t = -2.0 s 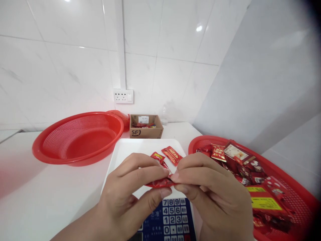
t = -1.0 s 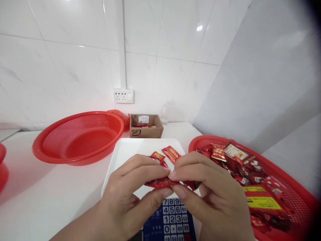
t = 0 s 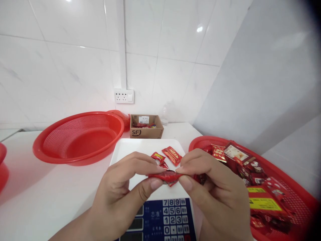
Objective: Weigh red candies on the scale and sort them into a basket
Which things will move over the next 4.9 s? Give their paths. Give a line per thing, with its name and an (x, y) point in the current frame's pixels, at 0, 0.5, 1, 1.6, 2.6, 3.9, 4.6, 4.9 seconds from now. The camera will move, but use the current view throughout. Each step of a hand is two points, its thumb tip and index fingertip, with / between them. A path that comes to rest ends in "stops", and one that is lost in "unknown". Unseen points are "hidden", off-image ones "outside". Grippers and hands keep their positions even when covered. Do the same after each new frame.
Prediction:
small red candy: (166, 177) (167, 177) (169, 178) (168, 178) (141, 162) hidden hidden hidden
red candy with black and white emblem: (199, 178) (196, 179) (196, 183) hidden (178, 158) (159, 163) (158, 167) (159, 166)
left hand: (160, 178)/(169, 174) (160, 178)/(168, 175) (159, 180)/(170, 176) (158, 182)/(171, 178) (141, 161)/(146, 162) (159, 166)/(159, 165) (162, 170)/(163, 165) (160, 166)/(163, 165)
right hand: (180, 174)/(180, 178) (174, 178)/(176, 171) (170, 179)/(172, 178) (171, 178)/(178, 183) (168, 156)/(161, 136) (161, 168)/(160, 174) (169, 167)/(166, 174) (168, 169)/(166, 176)

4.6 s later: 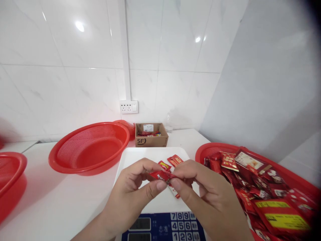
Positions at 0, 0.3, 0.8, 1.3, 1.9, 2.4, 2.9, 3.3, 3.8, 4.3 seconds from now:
red candy with black and white emblem: (162, 177) (163, 176) (163, 176) (168, 180) (175, 188) (173, 183) (175, 187) (169, 188) (164, 166) (147, 169)
left hand: (166, 180)/(167, 175) (163, 175)/(166, 175) (167, 181)/(166, 173) (169, 183)/(171, 183) (172, 188)/(165, 199) (173, 184)/(172, 192) (173, 189)/(169, 198) (180, 194)/(173, 204) (157, 163)/(157, 174) (141, 159)/(147, 161)
right hand: (173, 177)/(170, 184) (172, 178)/(170, 185) (173, 178)/(171, 185) (172, 172)/(172, 183) (173, 173)/(176, 184) (177, 167)/(180, 186) (176, 168)/(184, 194) (173, 173)/(182, 195) (173, 160)/(172, 171) (176, 159)/(173, 165)

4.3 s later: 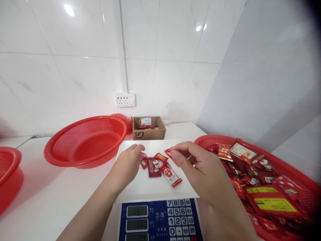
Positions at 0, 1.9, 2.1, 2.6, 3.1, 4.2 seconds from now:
red candy with black and white emblem: (144, 161) (130, 174) hidden hidden hidden hidden
maroon candy packet with cream characters: hidden hidden hidden hidden (178, 167) (280, 135)
red packet with bride and groom picture: hidden hidden hidden hidden (204, 192) (262, 180)
left hand: (138, 152)/(144, 154) (138, 169)/(142, 159) (132, 169)/(138, 159) (131, 168)/(137, 161) (156, 179)/(157, 167) (163, 173)/(159, 159)
right hand: (172, 150)/(169, 155) (208, 178)/(209, 175) (215, 170)/(216, 168) (225, 160)/(218, 156) (185, 165)/(184, 153) (268, 137)/(271, 138)

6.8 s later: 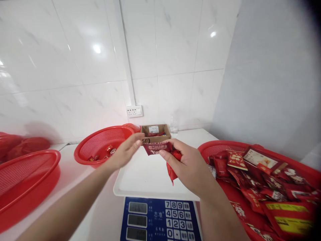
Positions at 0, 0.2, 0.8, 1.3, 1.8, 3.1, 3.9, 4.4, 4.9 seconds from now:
maroon candy packet with cream characters: (156, 148) (158, 153) (155, 160) hidden hidden hidden (152, 164) stops
red packet with bride and groom picture: (174, 166) (172, 168) (166, 158) (150, 156) (149, 160) (154, 173) stops
left hand: (140, 140)/(143, 136) (141, 146)/(156, 139) (152, 158)/(154, 150) (148, 153)/(156, 153) (150, 158)/(151, 162) (143, 153)/(142, 141) (120, 150)/(118, 137) (123, 158)/(123, 143) (125, 161)/(125, 144)
right hand: (161, 149)/(159, 154) (159, 150)/(157, 154) (158, 143)/(159, 138) (151, 154)/(152, 144) (149, 156)/(151, 152) (162, 160)/(160, 146) (204, 179)/(194, 164) (227, 198)/(226, 195) unknown

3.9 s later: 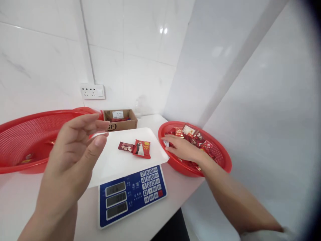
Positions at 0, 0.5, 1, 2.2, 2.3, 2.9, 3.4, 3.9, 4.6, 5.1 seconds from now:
maroon candy packet with cream heart: hidden hidden hidden (125, 139) (127, 140) (128, 145) (124, 154) (126, 146) (132, 142) (129, 139)
left hand: (106, 132)/(101, 117) (113, 140)/(108, 123) (115, 144)/(111, 125) (117, 136)/(115, 127) (120, 136)/(118, 127) (131, 141)/(129, 156) (140, 151)/(129, 164) (131, 141)/(130, 156) (114, 136)/(131, 139) (125, 142)/(120, 132)
right hand: (167, 148)/(160, 140) (177, 157)/(176, 156) unknown

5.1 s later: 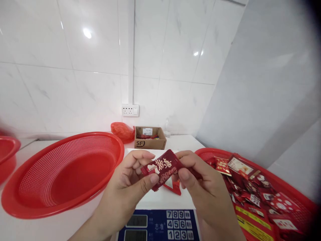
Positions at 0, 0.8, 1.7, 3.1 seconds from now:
maroon candy packet with cream heart: (162, 169) (160, 184) (151, 173) hidden
left hand: (158, 172)/(154, 158) (175, 196)/(165, 192) (159, 176)/(151, 182) (161, 171)/(159, 183)
right hand: (183, 165)/(173, 169) (169, 179)/(175, 195) (164, 164)/(171, 182) (152, 180)/(167, 193)

